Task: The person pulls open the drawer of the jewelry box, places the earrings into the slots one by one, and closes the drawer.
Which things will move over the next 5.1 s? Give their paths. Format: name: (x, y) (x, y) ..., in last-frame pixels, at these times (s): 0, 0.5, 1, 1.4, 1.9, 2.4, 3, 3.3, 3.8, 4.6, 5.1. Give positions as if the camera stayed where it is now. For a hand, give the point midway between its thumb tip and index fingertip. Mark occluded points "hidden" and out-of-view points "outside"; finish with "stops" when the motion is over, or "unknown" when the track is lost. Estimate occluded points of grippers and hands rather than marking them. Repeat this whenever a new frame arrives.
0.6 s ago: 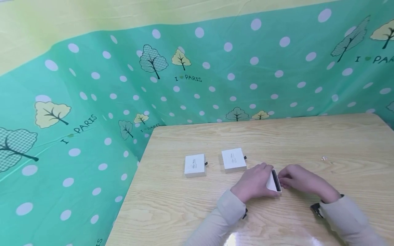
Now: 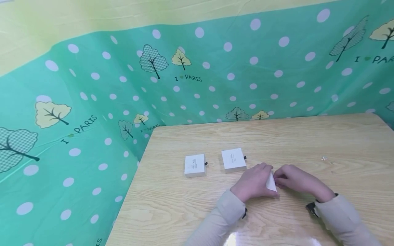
white jewelry box with drawer: (267, 181) (266, 181) (264, 182) (264, 182) (269, 178) (275, 170) (281, 163) (282, 161) (282, 159) stops
left hand: (276, 186) (276, 183) (266, 186) (263, 186) (268, 180) (274, 173) (279, 164) (280, 162) (281, 158) (282, 157) (270, 154)
right hand: (274, 185) (271, 173) (267, 181) (266, 184) (271, 179) (279, 172) (285, 162) (286, 160) (286, 158) (284, 158) (276, 155)

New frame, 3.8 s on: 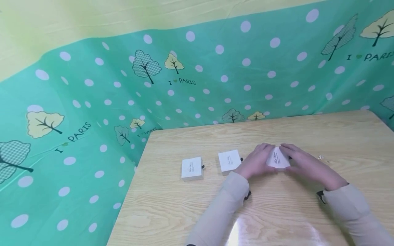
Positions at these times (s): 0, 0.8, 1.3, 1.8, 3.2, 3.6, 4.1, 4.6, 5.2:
white jewelry box with drawer: (230, 161) (230, 161) (230, 161) (230, 161) (230, 161) (230, 162) (231, 161) (235, 162) (242, 168)
left hand: (276, 159) (278, 157) (266, 155) (250, 153) (229, 161) (228, 163) (229, 163) (233, 165) (239, 170)
right hand: (282, 159) (280, 159) (271, 155) (259, 157) (235, 161) (235, 162) (236, 161) (241, 164) (249, 172)

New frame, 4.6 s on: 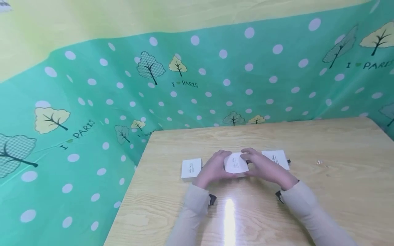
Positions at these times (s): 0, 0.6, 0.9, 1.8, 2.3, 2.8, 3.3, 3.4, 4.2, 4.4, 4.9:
white jewelry box with drawer: (236, 164) (243, 169) (247, 174) (257, 184) (257, 188) stops
left hand: (233, 167) (240, 172) (244, 176) (253, 187) (254, 191) stops
right hand: (242, 166) (250, 174) (254, 179) (264, 190) (264, 195) (265, 182) (269, 186) (268, 188) (268, 193) (268, 193) (271, 193)

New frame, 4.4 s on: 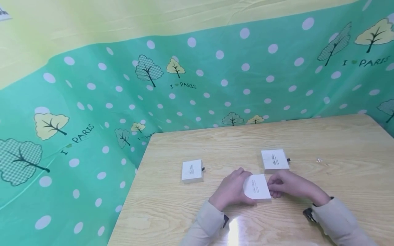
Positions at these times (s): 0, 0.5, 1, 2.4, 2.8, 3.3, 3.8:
white jewelry box with drawer: (257, 187) (257, 187) (262, 187) (265, 187) stops
right hand: (267, 192) (270, 192) (280, 190) (286, 186) (290, 179) (303, 163) (313, 152)

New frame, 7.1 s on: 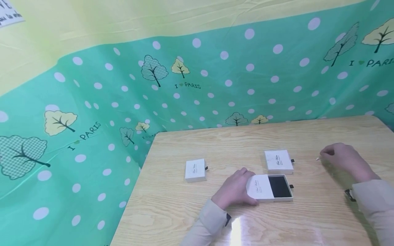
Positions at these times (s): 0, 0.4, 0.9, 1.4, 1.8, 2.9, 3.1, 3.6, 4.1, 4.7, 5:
small pearl earring: (321, 155) (319, 155) (317, 155) (316, 156) (313, 159) (300, 158) (297, 159) (287, 170) (279, 179) (275, 183) (277, 184)
right hand: (324, 154) (321, 156) (319, 158) (318, 158) (315, 160) (302, 161) (300, 162) (289, 174) (280, 183) (275, 187) (277, 187)

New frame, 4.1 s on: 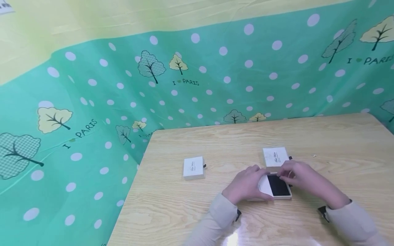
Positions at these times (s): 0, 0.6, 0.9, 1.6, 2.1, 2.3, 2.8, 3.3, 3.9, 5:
right hand: (279, 180) (274, 184) (276, 184) (276, 186) (277, 186) (277, 185) (283, 178) (302, 164) (313, 157) (315, 161)

